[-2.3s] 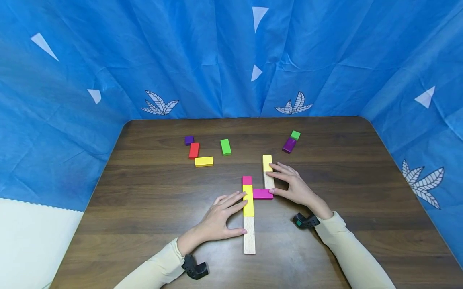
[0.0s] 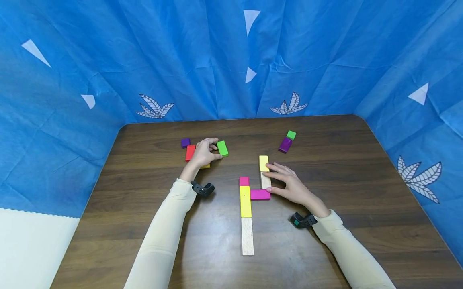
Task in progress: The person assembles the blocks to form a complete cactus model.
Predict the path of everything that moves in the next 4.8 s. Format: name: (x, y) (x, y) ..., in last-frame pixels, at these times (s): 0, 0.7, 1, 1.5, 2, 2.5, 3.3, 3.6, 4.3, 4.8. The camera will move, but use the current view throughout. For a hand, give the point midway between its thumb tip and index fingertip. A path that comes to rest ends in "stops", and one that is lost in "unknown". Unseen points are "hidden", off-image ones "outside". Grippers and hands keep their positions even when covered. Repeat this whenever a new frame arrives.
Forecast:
green rectangular block: (223, 149) (236, 159) (239, 164) (241, 167) stops
left hand: (219, 148) (232, 159) (236, 164) (239, 168) (239, 169) (239, 169) (240, 169) (239, 166) (246, 205) (247, 213)

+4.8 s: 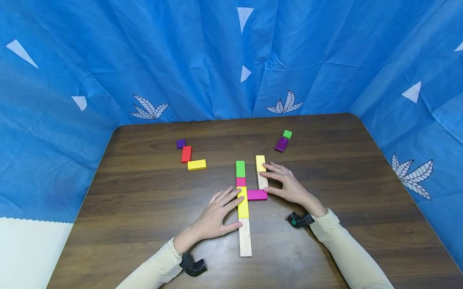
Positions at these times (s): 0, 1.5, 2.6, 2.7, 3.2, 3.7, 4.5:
purple rectangular block: (281, 144) (281, 144) (279, 143) (277, 142) (256, 138) (244, 147) (239, 153)

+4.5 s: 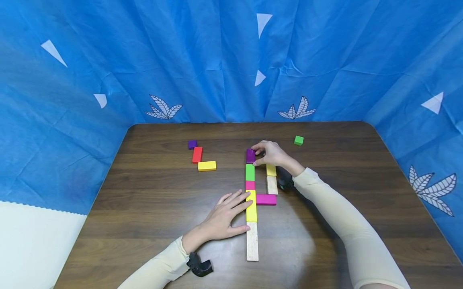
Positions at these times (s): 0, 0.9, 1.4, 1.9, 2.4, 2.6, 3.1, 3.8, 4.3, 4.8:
small green square block: (299, 140) (299, 140) (299, 140) (299, 140) (299, 140) (299, 140) (299, 141) (288, 135) (268, 133) (256, 139)
right hand: (253, 157) (253, 155) (266, 146) (295, 135) (304, 138) (303, 139) (303, 140) (291, 134) (271, 132) (258, 138)

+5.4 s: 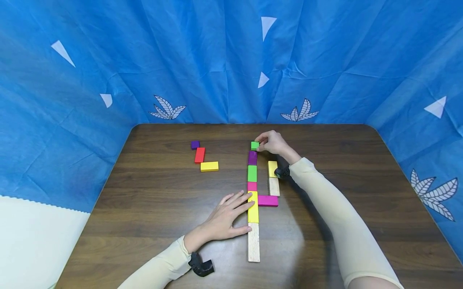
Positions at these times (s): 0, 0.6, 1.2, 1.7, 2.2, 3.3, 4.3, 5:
right hand: (256, 145) (256, 147) (257, 146) (273, 143) (282, 160) (274, 187) stops

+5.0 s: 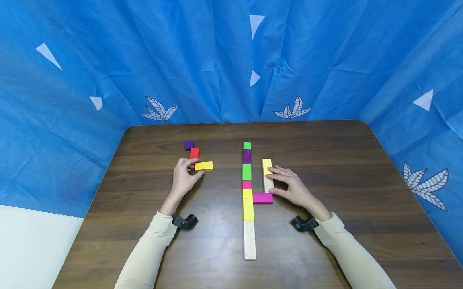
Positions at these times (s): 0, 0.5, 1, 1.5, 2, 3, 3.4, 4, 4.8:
yellow rectangular block: (204, 166) (206, 166) (207, 167) (208, 166) (214, 168) (231, 173) stops
left hand: (199, 167) (200, 169) (199, 169) (200, 169) (205, 170) (223, 174) (226, 175) (226, 176) (210, 162)

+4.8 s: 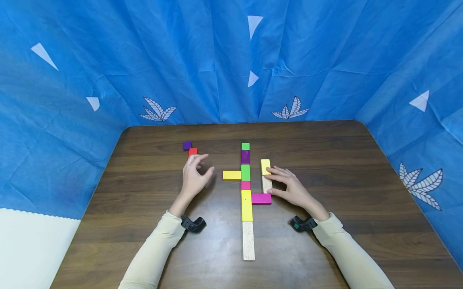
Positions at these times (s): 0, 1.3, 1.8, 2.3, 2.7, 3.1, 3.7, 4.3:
red rectangular block: (193, 153) (195, 154) (197, 154) (198, 155) (200, 155) (202, 155) (217, 157) (223, 161)
left hand: (208, 163) (192, 156) (194, 155) (193, 155) (194, 156) (197, 156) (212, 158) (219, 162)

